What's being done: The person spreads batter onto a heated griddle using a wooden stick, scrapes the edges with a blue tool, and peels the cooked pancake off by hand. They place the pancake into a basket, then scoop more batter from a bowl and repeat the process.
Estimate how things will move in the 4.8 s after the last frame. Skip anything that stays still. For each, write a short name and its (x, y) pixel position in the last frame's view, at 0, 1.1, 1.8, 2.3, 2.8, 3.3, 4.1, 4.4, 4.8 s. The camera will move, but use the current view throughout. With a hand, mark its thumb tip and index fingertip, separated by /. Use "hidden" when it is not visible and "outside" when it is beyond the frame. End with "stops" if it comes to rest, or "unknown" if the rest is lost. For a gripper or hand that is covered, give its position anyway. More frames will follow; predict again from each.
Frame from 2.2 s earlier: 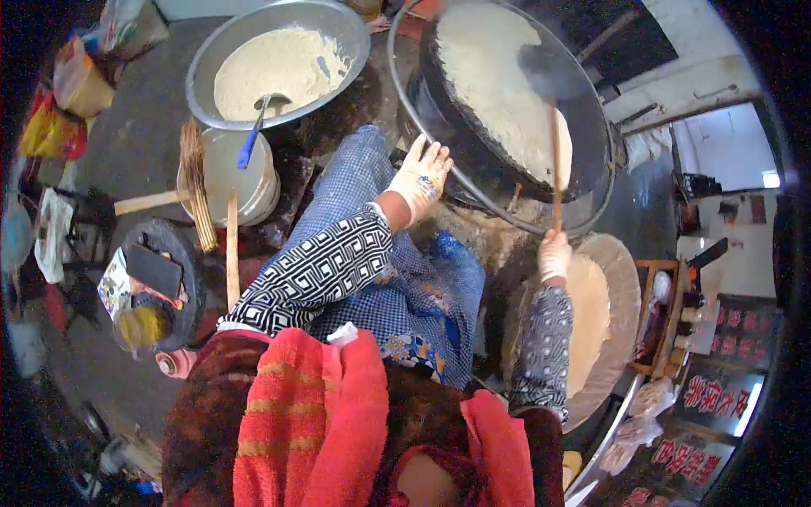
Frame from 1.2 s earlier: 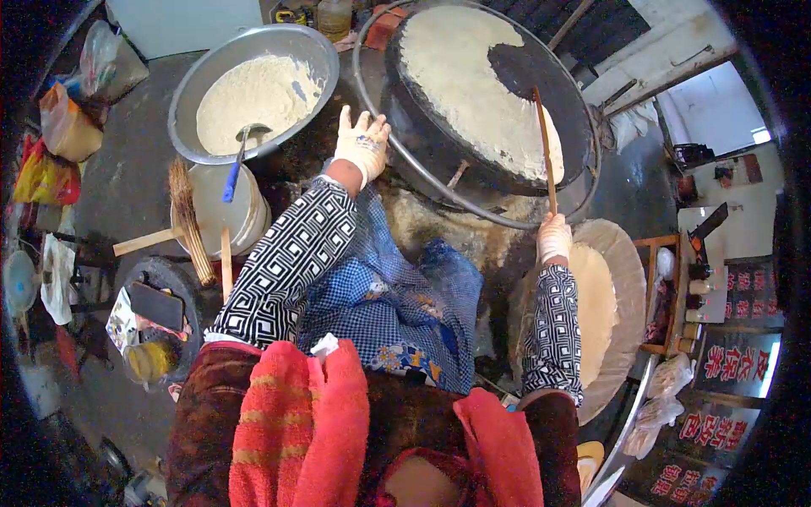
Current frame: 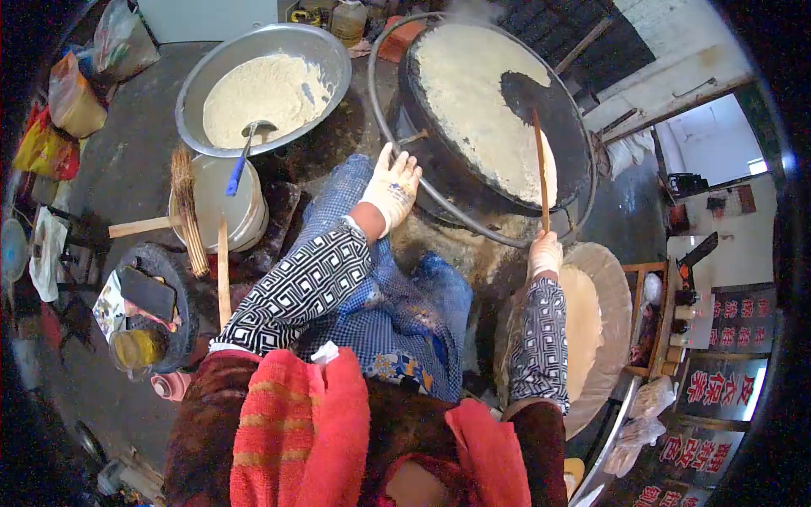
wooden batter spreading stick: (541, 171) (528, 168) (540, 179) (522, 165) (546, 173) (530, 176) (522, 169) (534, 169) (516, 169)
left hand: (408, 185)/(416, 168) (409, 186)/(415, 168) (428, 199)/(437, 179) (412, 193)/(422, 175) (396, 169)/(406, 153) (415, 191)/(423, 173) (406, 172)/(416, 153) (429, 217)/(441, 193) (414, 198)/(425, 177)

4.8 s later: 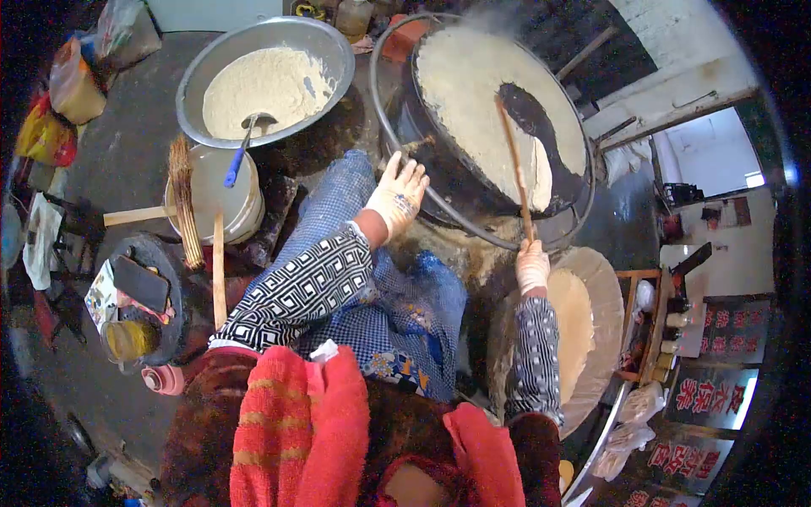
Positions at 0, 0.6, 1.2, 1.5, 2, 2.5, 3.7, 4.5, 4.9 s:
round rotating griddle with metal ring: (488, 122) (490, 121) (485, 129) (483, 130) (485, 128) (513, 131) (532, 165) (534, 159) (540, 161)
wooden batter spreading stick: (514, 171) (512, 166) (522, 174) (514, 168) (540, 175) (533, 178) (508, 249) (537, 194) (528, 198)
left hand: (412, 196)/(424, 176) (410, 186)/(424, 167) (410, 191)/(421, 173) (400, 179)/(411, 161) (419, 209)/(431, 185) (407, 180)/(420, 163) (424, 209)/(436, 186) (430, 226)/(443, 200) (416, 207)/(424, 179)
right hand: (527, 238)/(534, 244) (523, 236)/(529, 245) (533, 236)/(537, 246) (528, 236)/(533, 243) (534, 234)/(537, 244) (524, 240)/(520, 248) (506, 318)/(503, 322) (538, 248)/(540, 253) (545, 271)/(546, 275)

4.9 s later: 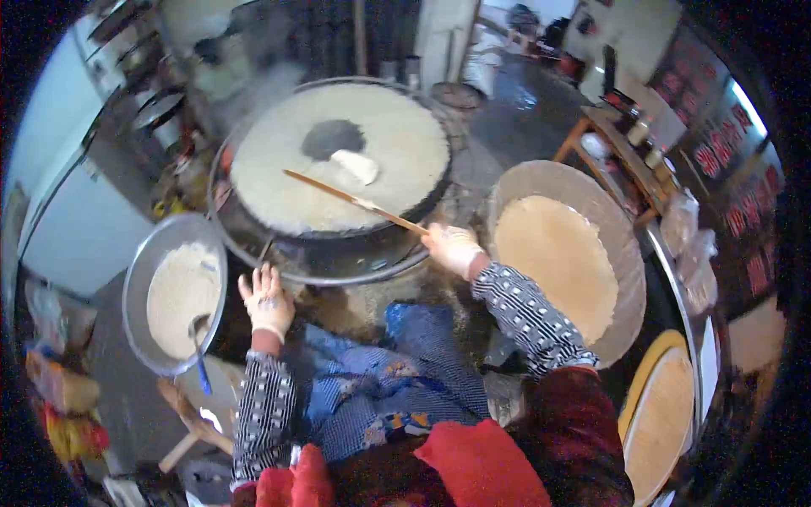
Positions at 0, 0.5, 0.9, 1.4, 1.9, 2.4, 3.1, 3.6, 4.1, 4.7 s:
round rotating griddle with metal ring: (340, 165) (338, 172) (337, 173) (348, 175) (357, 173) (364, 175) (368, 180) (367, 181) (366, 177) (369, 175)
wooden batter spreading stick: (355, 202) (373, 183) (361, 185) (400, 185) (398, 190) (410, 173) (425, 168) (427, 174) (405, 172) (390, 180)
left hand: (285, 292)/(273, 268) (332, 307)/(318, 280) (296, 301)/(287, 277) (260, 293)/(249, 265) (320, 312)/(309, 286) (297, 293)/(284, 266) (302, 288)/(298, 284) (268, 280)/(267, 271) (380, 303)/(369, 292) (292, 281)/(278, 257)
right hand: (429, 236)/(438, 237) (427, 226)/(437, 227) (425, 223)/(436, 222) (445, 233)/(451, 236) (454, 236)/(458, 235) (461, 219)/(470, 221) (483, 205)/(490, 208) (462, 228)/(457, 221) (441, 223)/(436, 218) (426, 239)/(422, 228)

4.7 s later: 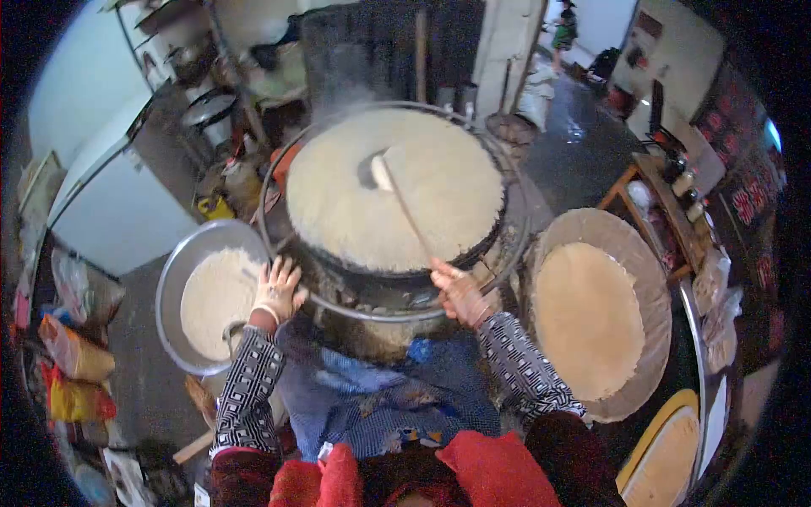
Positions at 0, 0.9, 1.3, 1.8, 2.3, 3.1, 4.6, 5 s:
wooden batter spreading stick: (408, 212) (424, 237) (450, 230) (465, 236) (450, 252) (425, 216) (477, 203) (394, 265)
metal ladle with blue handle: (231, 340) (231, 340) (231, 340) (231, 340) (231, 354) (351, 161) (235, 346) (235, 346)
left hand: (305, 293)/(296, 269) (284, 304)/(273, 291) (332, 307)/(320, 292) (381, 333)/(380, 314) (241, 390)/(227, 367) (358, 207)/(347, 185) (303, 296)/(299, 275) (348, 314)/(339, 303)
right hand: (435, 275)/(434, 262) (441, 302)/(439, 289) (458, 299)/(451, 286) (467, 300)/(460, 288) (448, 289)/(444, 278) (429, 279)/(422, 270) (496, 258)/(493, 249) (405, 296)/(404, 282)

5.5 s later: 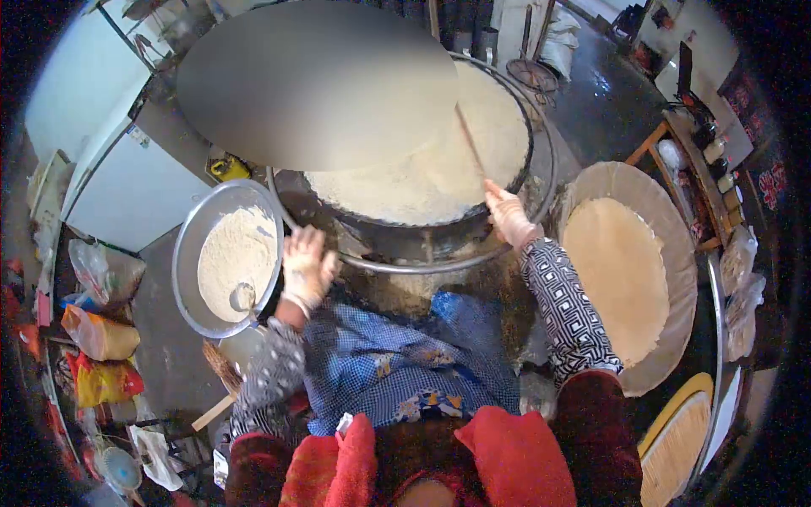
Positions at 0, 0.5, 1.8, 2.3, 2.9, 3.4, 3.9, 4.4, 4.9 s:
round rotating griddle with metal ring: (413, 146) (411, 144) (405, 150) (404, 151) (406, 149) (431, 152) (445, 153) (472, 170) (470, 148)
wooden batter spreading stick: (473, 146) (367, 211) (402, 186) (388, 159) (501, 147) (400, 197) (518, 125) (587, 190) (438, 384)
left hand: (338, 258)/(328, 236) (423, 284)/(409, 273) (369, 270)/(354, 258) (435, 286)/(421, 268) (375, 268)/(370, 264) (387, 287)/(392, 263) (400, 274)/(392, 266) (381, 276)/(377, 270) (540, 357)/(537, 353)
right hand: (485, 192)/(484, 184) (398, 248)/(392, 233) (443, 253)/(439, 239) (468, 223)/(459, 203) (538, 213)/(539, 198) (438, 281)/(437, 263) (555, 182)/(550, 170) (603, 253)/(600, 240) (557, 384)/(539, 358)

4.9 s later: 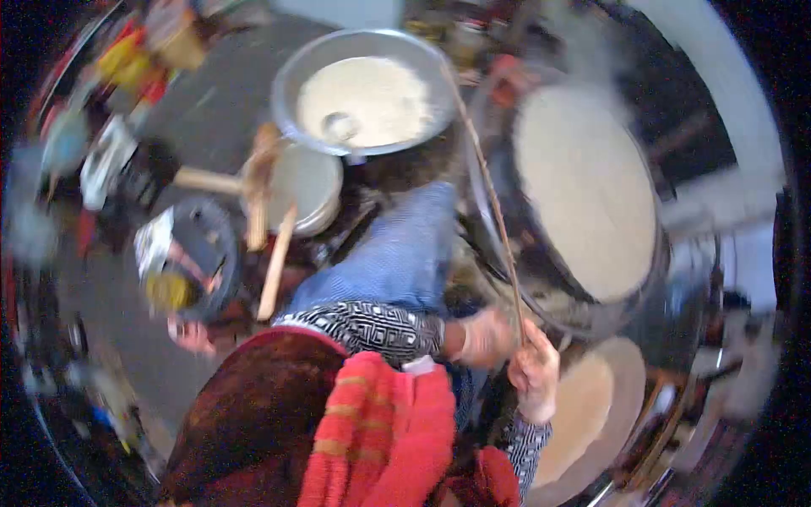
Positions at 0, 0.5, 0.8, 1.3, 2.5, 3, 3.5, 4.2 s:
wooden batter spreading stick: (489, 196) (196, 192) (196, 192) hidden hidden hidden hidden hidden
long flat wooden spatula: (276, 262) (276, 262) (298, 236) (596, 164) (580, 279) (587, 286) (607, 334) (596, 304)
left hand: (496, 345)/(496, 339) (458, 331)/(465, 315) (451, 327)/(459, 313) (476, 322)/(490, 318) (473, 349)/(490, 341) (489, 370)/(501, 356) (533, 192)/(548, 181) (491, 214)/(490, 196)
right hand: (524, 349)/(523, 320) (274, 286)/(265, 261) (322, 259)/(316, 281) (569, 365)/(554, 339) (513, 356)/(515, 345) (525, 362)/(517, 354) (531, 378)/(522, 376) (527, 359)/(522, 361)

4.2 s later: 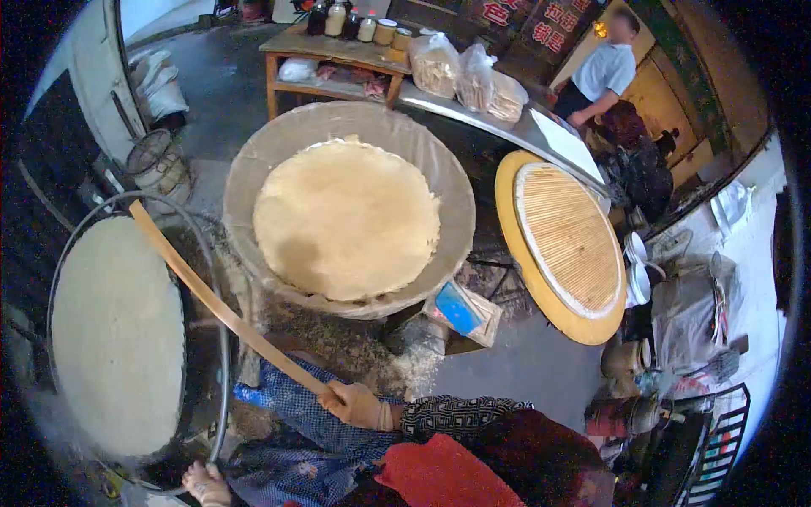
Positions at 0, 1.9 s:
long flat wooden spatula: (222, 308) (442, 175)
left hand: (214, 464)/(199, 464) (159, 481)/(149, 475)
right hand: (321, 403)/(325, 397) (418, 314)/(407, 314)

